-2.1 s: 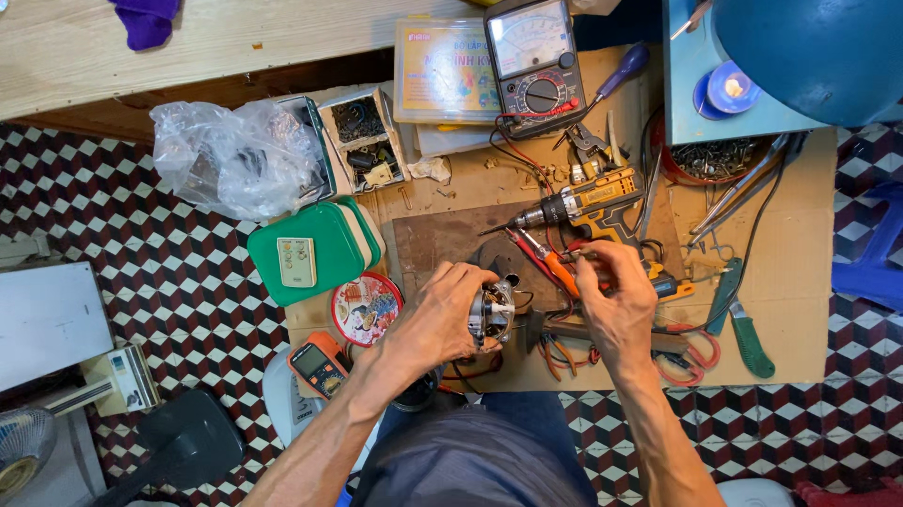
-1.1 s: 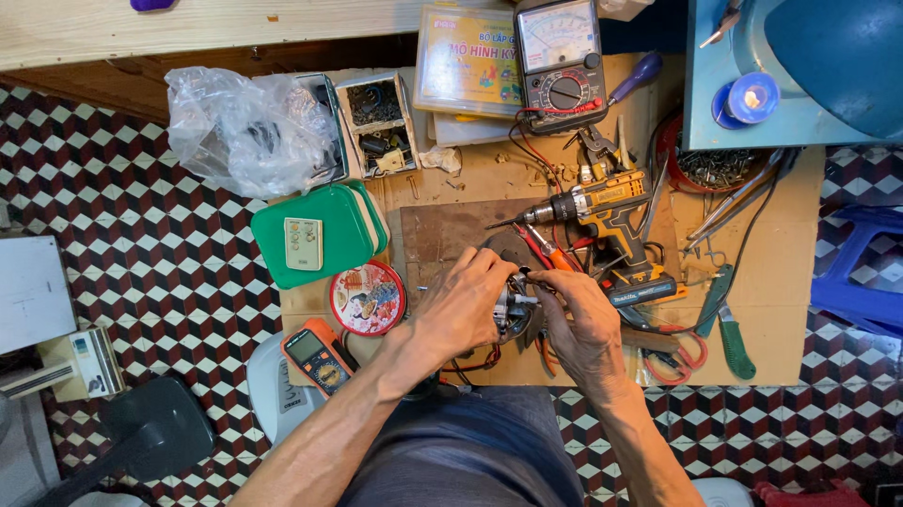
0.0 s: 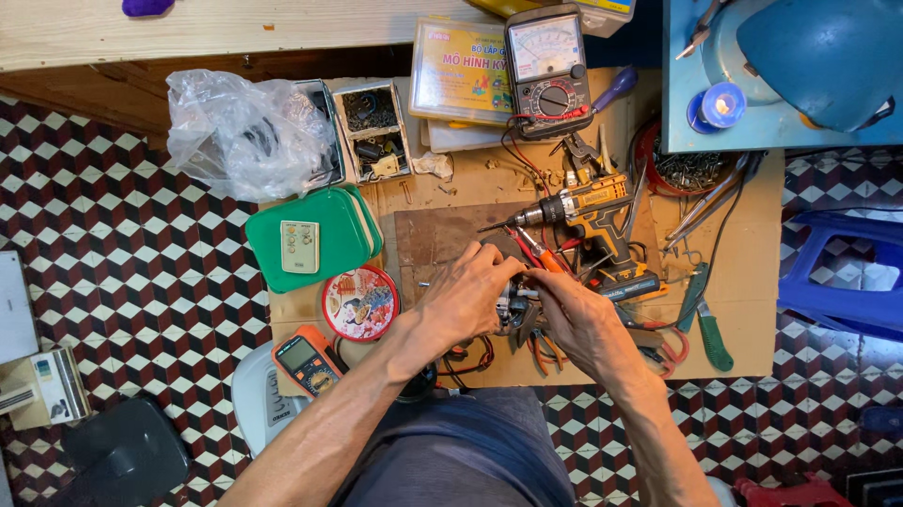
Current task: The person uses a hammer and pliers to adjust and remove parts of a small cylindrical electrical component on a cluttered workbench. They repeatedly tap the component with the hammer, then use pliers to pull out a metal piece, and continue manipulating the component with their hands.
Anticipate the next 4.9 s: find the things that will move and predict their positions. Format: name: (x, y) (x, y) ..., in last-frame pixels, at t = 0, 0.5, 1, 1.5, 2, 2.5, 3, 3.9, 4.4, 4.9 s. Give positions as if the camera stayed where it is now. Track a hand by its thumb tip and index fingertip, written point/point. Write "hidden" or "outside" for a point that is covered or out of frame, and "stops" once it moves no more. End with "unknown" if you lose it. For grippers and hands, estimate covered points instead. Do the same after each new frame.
small electric motor: (514, 303) (505, 300) (498, 293) (500, 290) (498, 276) (490, 294) (405, 328) (422, 281) (460, 250) (427, 265)
metal tube with round pulley base: (502, 246) (502, 246) (502, 246) (502, 246) (502, 246) (502, 246) (502, 246) (554, 262) (577, 260) (568, 250)
thin metal rod: (525, 277) hidden hidden hidden hidden (520, 250) (622, 284) hidden hidden hidden
left hand: (490, 306)/(519, 271) (492, 309)/(517, 268) (506, 295)/(510, 261) (485, 295)/(511, 261) (498, 281)/(529, 243) (498, 288)/(535, 240) (395, 307)/(388, 258) (416, 256)/(405, 258) (455, 222)/(428, 226) (534, 293)/(492, 222)
right hand: (539, 296)/(530, 270) (521, 280)/(527, 269) (515, 275)/(521, 264) (515, 272)/(524, 262) (541, 252)/(518, 241) (528, 264)/(521, 269) (685, 300)/(638, 289) (589, 244)/(574, 272) (608, 266)/(599, 281) (605, 261)/(594, 273)

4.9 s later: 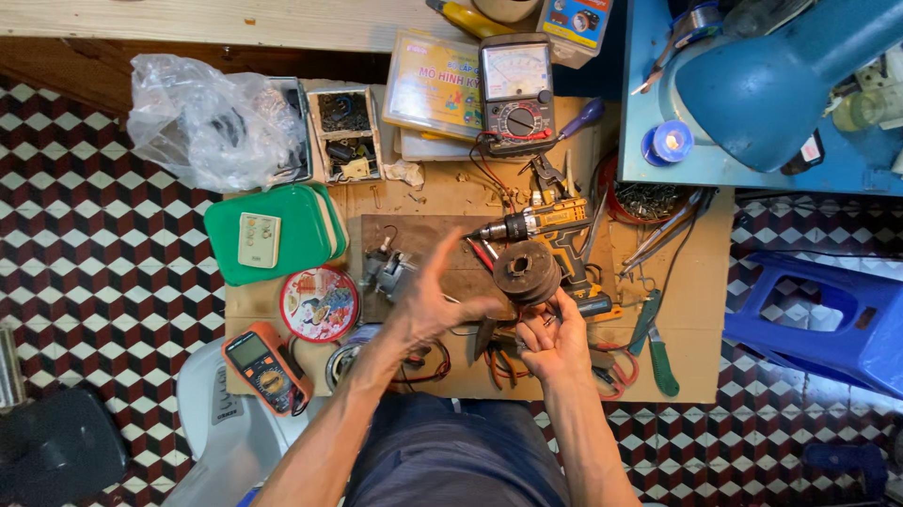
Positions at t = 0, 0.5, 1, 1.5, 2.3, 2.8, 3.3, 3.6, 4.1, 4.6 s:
metal tube with round pulley base: (528, 273) (423, 235) (457, 265) (490, 266) (470, 280) (471, 303) (531, 306) (561, 324) (510, 298) (456, 274)
wooden-handled hammer: (511, 344) (511, 344) (552, 352) (630, 375) (507, 329) (587, 330) stops
left hand: (487, 313)/(454, 238) (449, 236)/(412, 207) (486, 291)/(444, 234) (511, 291)/(484, 231) (514, 308)/(469, 247) (477, 284)/(456, 258) (485, 282)/(508, 304) (464, 267)/(461, 267) (422, 280)/(421, 285) (400, 292)/(393, 282)
right hand: (562, 287)/(550, 298) (503, 256)/(473, 284) (515, 343)/(508, 324) (575, 339)/(598, 310) (509, 329)/(515, 297) (565, 308)/(574, 279) (538, 316)/(546, 300) (562, 332)/(574, 316) (513, 310)/(514, 288) (470, 284)/(458, 271)

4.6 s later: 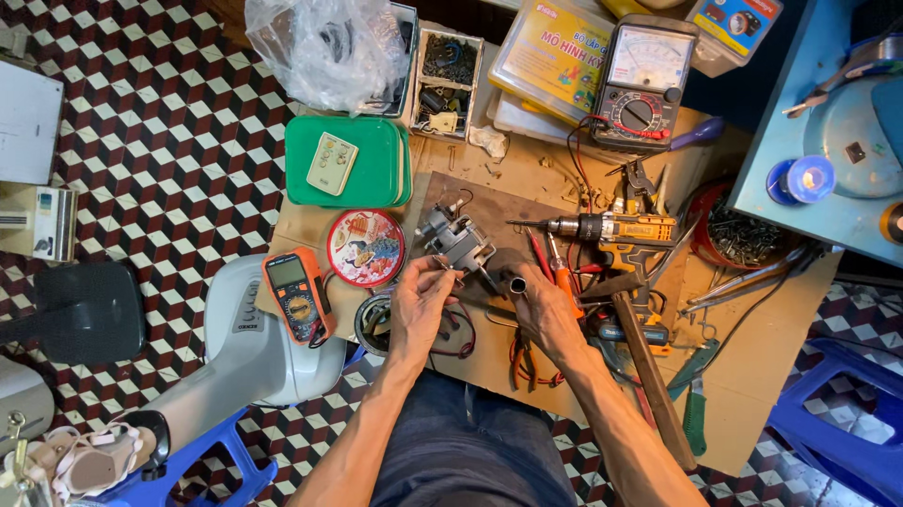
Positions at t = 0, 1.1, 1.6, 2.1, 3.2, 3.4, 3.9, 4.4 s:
small electric motor: (456, 239) (448, 239) (439, 242) (444, 246) (420, 247) (417, 253) (423, 253) (446, 248)
metal tube with round pulley base: (508, 275) (496, 268) stops
thin metal rod: (449, 269) (558, 328) (560, 326) (537, 288) hidden hidden hidden hidden
left hand: (448, 274)/(443, 262) (455, 222)/(453, 224) (439, 220)/(444, 229) (480, 262)/(471, 243) (460, 256)/(407, 228) (459, 264)/(424, 239) (463, 265)/(429, 242) (484, 262)/(447, 234)
right hand: (518, 290)/(511, 273) (559, 340)/(557, 330) (561, 333)/(547, 325) (543, 295)/(539, 286) (486, 285)/(506, 251) (498, 282)/(494, 249) (486, 275)/(494, 246) (489, 278)/(492, 250)

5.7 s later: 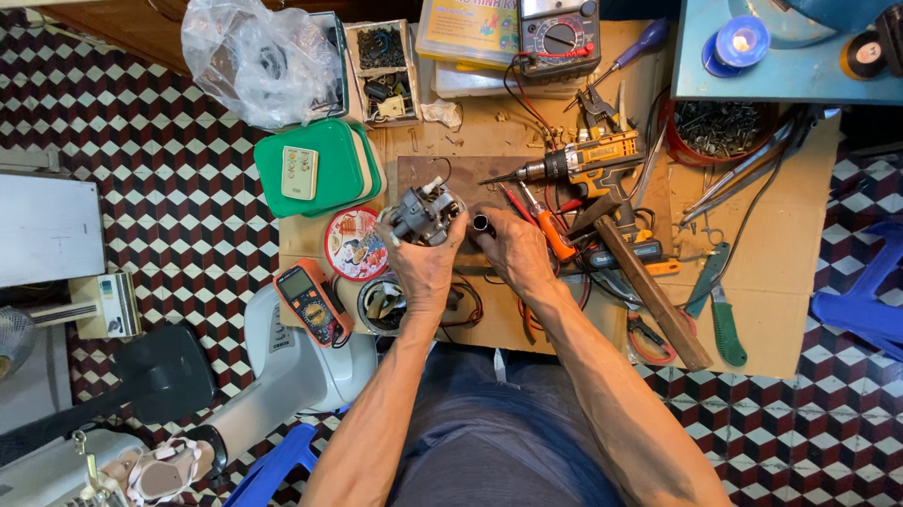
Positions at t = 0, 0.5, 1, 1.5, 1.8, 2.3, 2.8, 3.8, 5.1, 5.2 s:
small electric motor: (425, 214) (418, 225) (424, 211) (423, 210) (431, 214) (438, 217) (431, 216) (450, 209) (452, 197) (454, 195)
thin metal rod: hidden hidden hidden hidden hidden hidden (502, 196) (476, 201) stops
left hand: (467, 219)/(410, 208) (439, 214)/(423, 208) (463, 210)/(422, 201) (464, 209)/(410, 202) (473, 221)/(411, 204) (480, 242)/(413, 194) (471, 234)/(425, 200) (482, 232)/(419, 192) (480, 225)/(440, 165) (477, 226)/(444, 166)
right hand: (478, 235)/(477, 218) (479, 237)/(477, 220) (479, 241)/(478, 212) (481, 241)/(480, 213) (482, 241)/(480, 213) (484, 240)/(479, 215) (497, 231)/(499, 205) (480, 215)/(480, 199) stops

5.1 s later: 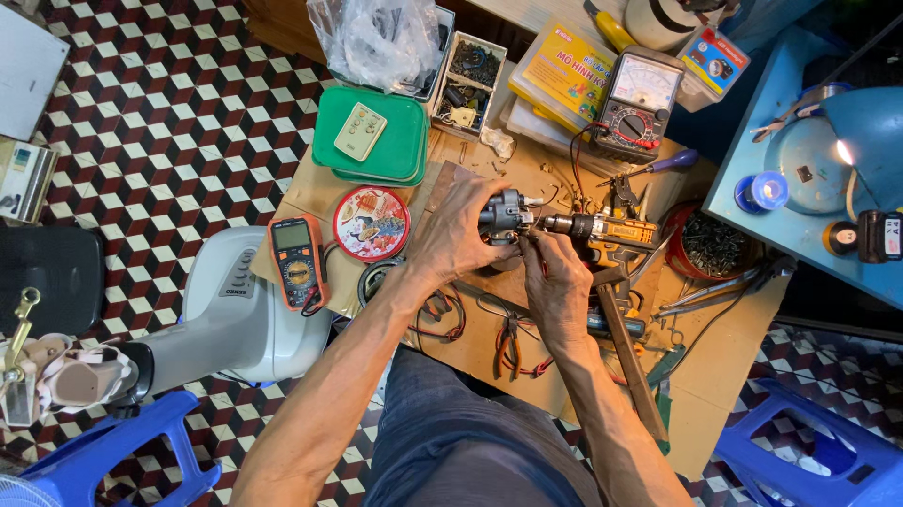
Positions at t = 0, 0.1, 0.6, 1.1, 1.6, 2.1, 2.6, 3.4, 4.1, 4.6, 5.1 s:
thin metal rod: (528, 234) (527, 233) (526, 230) (528, 226) (530, 230) (536, 225) (531, 220) (580, 258) (565, 252) (554, 249) (537, 227)
left hand: (514, 251)/(507, 185) (512, 251)/(508, 188) (514, 245)/(503, 185) (512, 242)/(510, 200) (517, 240)/(517, 194) (523, 237)/(530, 205) (524, 240)/(525, 211) (508, 230)/(513, 206) (515, 232)/(517, 204) (503, 239)/(518, 212) (503, 234)/(522, 210)
right hand: (526, 245)/(530, 230) (526, 246)/(529, 230) (526, 245)/(529, 229) (529, 240)/(536, 223) (529, 242)/(542, 228) (531, 244)/(542, 219) (532, 237)/(543, 219) (589, 263)/(572, 248) (578, 262)/(560, 253) (547, 257)/(555, 244) (535, 243)/(547, 229)

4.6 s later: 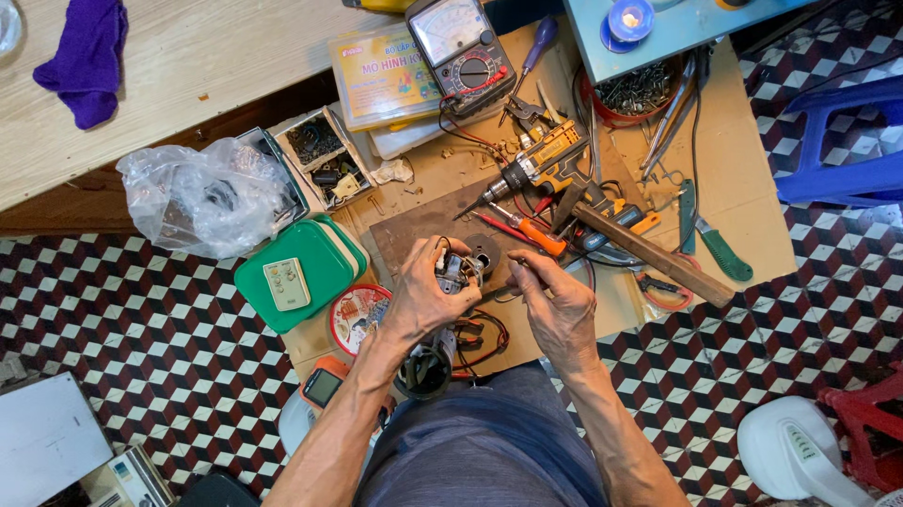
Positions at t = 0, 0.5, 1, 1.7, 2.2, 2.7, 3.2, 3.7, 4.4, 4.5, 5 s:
thin metal rod: (515, 259) (485, 262) (476, 262) (503, 260) (521, 286) (510, 314) hidden hidden hidden hidden hidden
left hand: (472, 288)/(462, 253) (468, 286)/(464, 251) (469, 287)/(460, 249) (470, 283)/(462, 248) (475, 272)/(466, 241) (473, 265)/(462, 243) (458, 250)/(428, 236) (453, 276)/(431, 246) (461, 283)/(431, 241) (464, 285)/(431, 239) (481, 287)/(433, 229)
right hand: (515, 272)/(512, 253) (496, 275)/(494, 257) (490, 278)/(488, 258) (513, 267)/(509, 253) (535, 278)/(528, 273) (524, 296)/(512, 298) (497, 294)/(490, 291) (502, 279)/(498, 279) (505, 278)/(500, 276) (506, 278)/(501, 276) (511, 282)/(506, 280)

